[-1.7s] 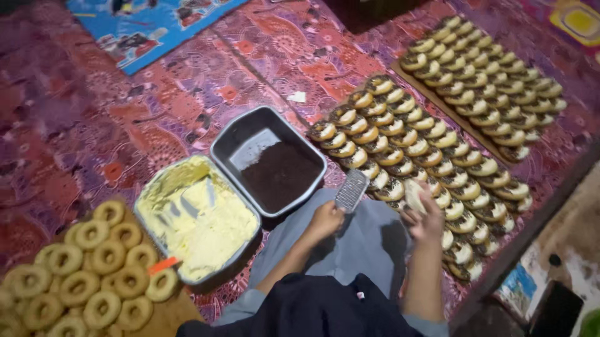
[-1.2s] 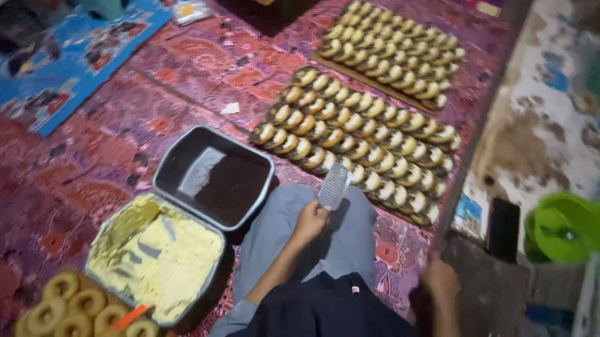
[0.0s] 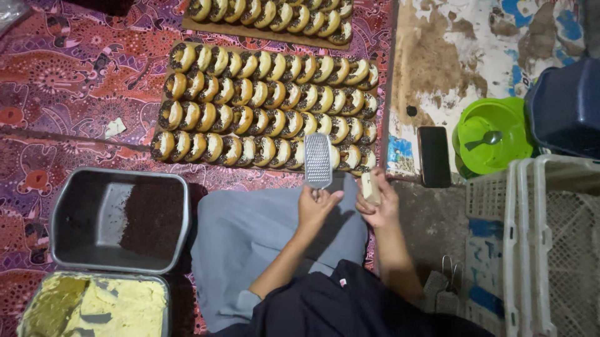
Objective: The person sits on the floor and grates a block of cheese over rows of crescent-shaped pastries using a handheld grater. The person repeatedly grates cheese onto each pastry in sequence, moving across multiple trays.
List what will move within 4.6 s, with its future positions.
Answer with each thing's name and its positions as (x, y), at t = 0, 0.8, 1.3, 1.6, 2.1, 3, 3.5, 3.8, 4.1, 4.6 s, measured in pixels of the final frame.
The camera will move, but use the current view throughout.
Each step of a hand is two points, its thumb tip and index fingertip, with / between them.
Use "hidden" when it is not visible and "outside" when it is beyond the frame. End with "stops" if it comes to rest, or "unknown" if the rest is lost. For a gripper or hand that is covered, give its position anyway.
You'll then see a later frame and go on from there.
metal handheld grater: (318, 162) (352, 150) (361, 200) (328, 192) (186, 133) (121, 100) (138, 106) (136, 109) stops
pale block of cheese: (369, 187) (389, 218) (392, 234) (383, 215) (363, 167) (198, 100) (140, 90) (143, 95) hidden hidden
left hand: (340, 192)/(324, 190) (371, 186)/(356, 180) (352, 215)/(345, 212) (328, 210)/(320, 217) (210, 142)/(218, 155) (127, 113)/(135, 119) (144, 116)/(148, 123) (144, 116)/(147, 121) (147, 116)/(148, 123) (146, 121)/(147, 125)
right hand: (382, 178)/(375, 174) (396, 211)/(390, 202) (388, 232)/(388, 226) (381, 218)/(383, 207) (366, 149)/(361, 150) (194, 96)/(201, 92) (138, 88)/(145, 77) (141, 93)/(150, 82) (145, 92)/(152, 84) (140, 95)/(150, 86)

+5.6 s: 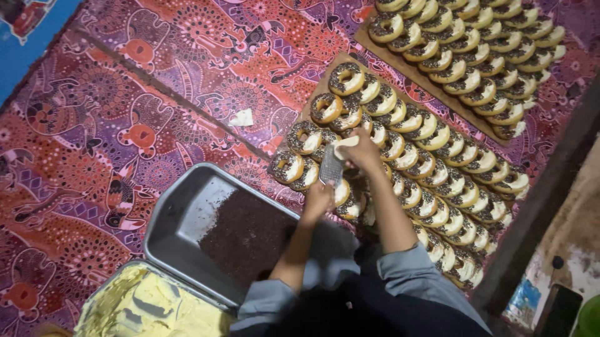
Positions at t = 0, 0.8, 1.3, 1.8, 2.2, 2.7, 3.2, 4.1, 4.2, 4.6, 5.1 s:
metal handheld grater: (331, 166) (328, 175) (347, 171) (345, 182) (363, 194) (361, 185) (377, 196) (397, 205) (398, 198) (393, 212) (415, 208)
pale block of cheese: (345, 145) (354, 150) (360, 153) (368, 156) (374, 158) (385, 165) (397, 172) (422, 187) (418, 188) (429, 193) (443, 199)
left hand: (332, 183)/(331, 193) (334, 190)/(333, 199) (349, 189)/(344, 197) (351, 193)/(348, 200) (363, 213)/(358, 221) (367, 197)/(361, 206) (377, 216)/(371, 220) (394, 225)/(390, 231) (398, 218)/(392, 225) (396, 228)/(392, 234) (413, 230)/(407, 235)
right hand: (340, 149)/(351, 139) (332, 148)/(340, 136) (356, 156)/(366, 146) (352, 153)/(359, 145) (369, 158)/(376, 150) (369, 160)/(376, 152) (392, 174)/(399, 167) (419, 188)/(427, 180) (415, 189)/(424, 181) (407, 182)/(412, 175) (443, 200)/(451, 193)

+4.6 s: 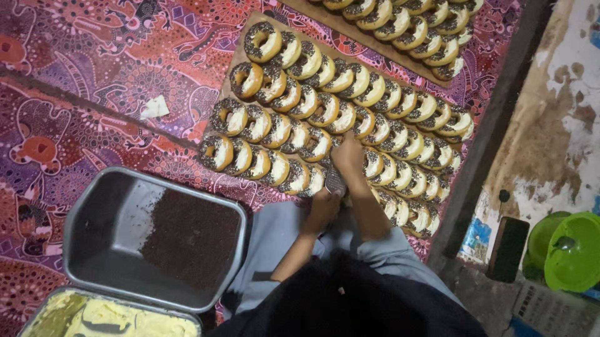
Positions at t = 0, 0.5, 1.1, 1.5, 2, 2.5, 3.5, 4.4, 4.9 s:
metal handheld grater: (334, 178) (354, 170) (355, 201) (375, 174) (371, 211) (386, 192) (406, 207) (425, 211) (441, 200)
pale block of cheese: (361, 154) (375, 158) (377, 154) (398, 169) (391, 162) hidden hidden hidden (471, 191)
left hand: (338, 194)/(336, 200) (355, 192)/(351, 197) (355, 218)/(352, 220) (377, 193)/(371, 199) (372, 227)/(369, 234) (392, 205)/(386, 208) (409, 225)/(403, 233) (431, 227)/(423, 236) (444, 218)/(436, 224)
right hand: (341, 146)/(346, 138) (375, 159)/(382, 151) (376, 155)/(380, 146) (397, 167)/(404, 158) (391, 162)/(396, 154) (404, 171)/(410, 163) (423, 174)/(429, 167) (440, 178)/(445, 174) (472, 189)/(477, 183)

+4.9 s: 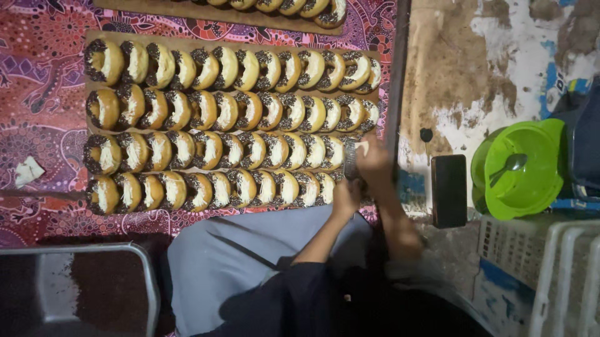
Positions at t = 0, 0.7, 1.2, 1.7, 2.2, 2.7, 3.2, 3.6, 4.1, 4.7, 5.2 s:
metal handheld grater: (351, 162) (304, 206) (88, 134) (110, 152) (120, 154) (107, 162) (146, 148) (152, 159) (143, 139) (186, 163) (183, 150)
pale block of cheese: (362, 148) (348, 143) (95, 125) (106, 116) (116, 108) (131, 113) (144, 119) (143, 119) (141, 120) (173, 115) (190, 116)
left hand: (358, 181)/(353, 189) (299, 239)/(301, 234) (105, 159)/(110, 164) (124, 167)/(128, 172) (130, 181)/(138, 182) (118, 170)/(123, 166) (153, 170)/(160, 171) (161, 170)/(169, 174) (157, 161)/(168, 163) (191, 184)/(197, 192) (194, 163)/(198, 166)
right hand: (362, 145)/(365, 138) (343, 141)/(348, 136) (96, 129)/(97, 114) (70, 121)/(79, 109) (107, 109)/(113, 104) (112, 125)/(118, 119) (142, 114)/(147, 106) (133, 119)/(138, 112) (147, 120)/(144, 116) (175, 113)/(173, 113) (168, 112)/(171, 110)

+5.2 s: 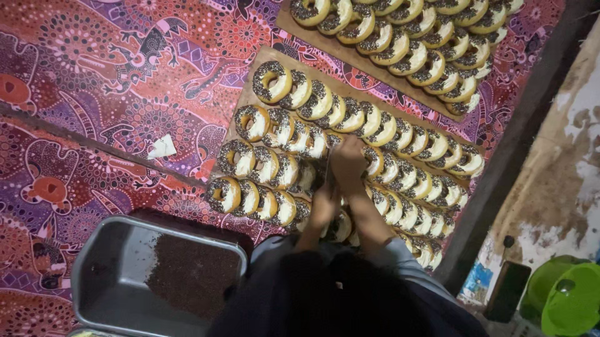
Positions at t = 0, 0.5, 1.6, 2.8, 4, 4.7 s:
metal handheld grater: (330, 171) (353, 170) (381, 173) (405, 176) (416, 198) (436, 195)
pale block of cheese: (354, 148) (369, 155) hidden hidden hidden hidden
left hand: (339, 187)/(337, 189) (355, 189)/(352, 188) (386, 191)/(383, 193) (411, 194)/(408, 196) (419, 215)/(411, 224) (441, 209)/(433, 216)
right hand: (345, 142)/(347, 141) (372, 153)/(372, 154) (392, 156)/(399, 157) (422, 165)/(427, 161) (430, 169)/(433, 168) (456, 172)/(458, 176)

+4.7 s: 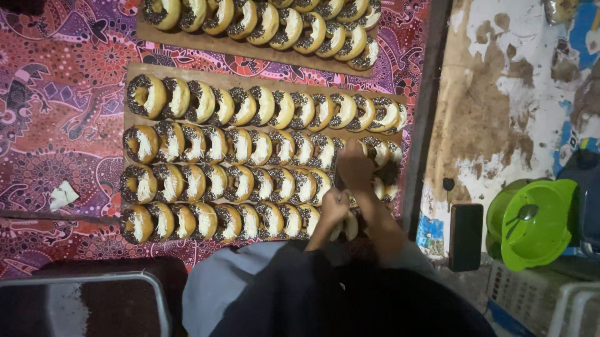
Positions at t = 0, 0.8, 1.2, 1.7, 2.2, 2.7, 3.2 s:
metal handheld grater: (339, 177) (355, 165) (355, 180) (374, 171) (370, 192) (235, 203) (129, 160)
pale block of cheese: hidden hidden hidden hidden hidden (302, 172) (112, 147)
left hand: (348, 190)/(344, 199) (360, 186)/(355, 192) (359, 197)/(355, 204) (379, 192)/(376, 201) (370, 215)/(366, 220) (244, 227)/(249, 234) (146, 184)/(153, 190)
right hand: (343, 149)/(347, 152) (364, 156)/(368, 151) (363, 148)/(366, 148) (389, 158)/(392, 152) (379, 152)/(385, 144) (303, 166)/(301, 162) (108, 143)/(116, 136)

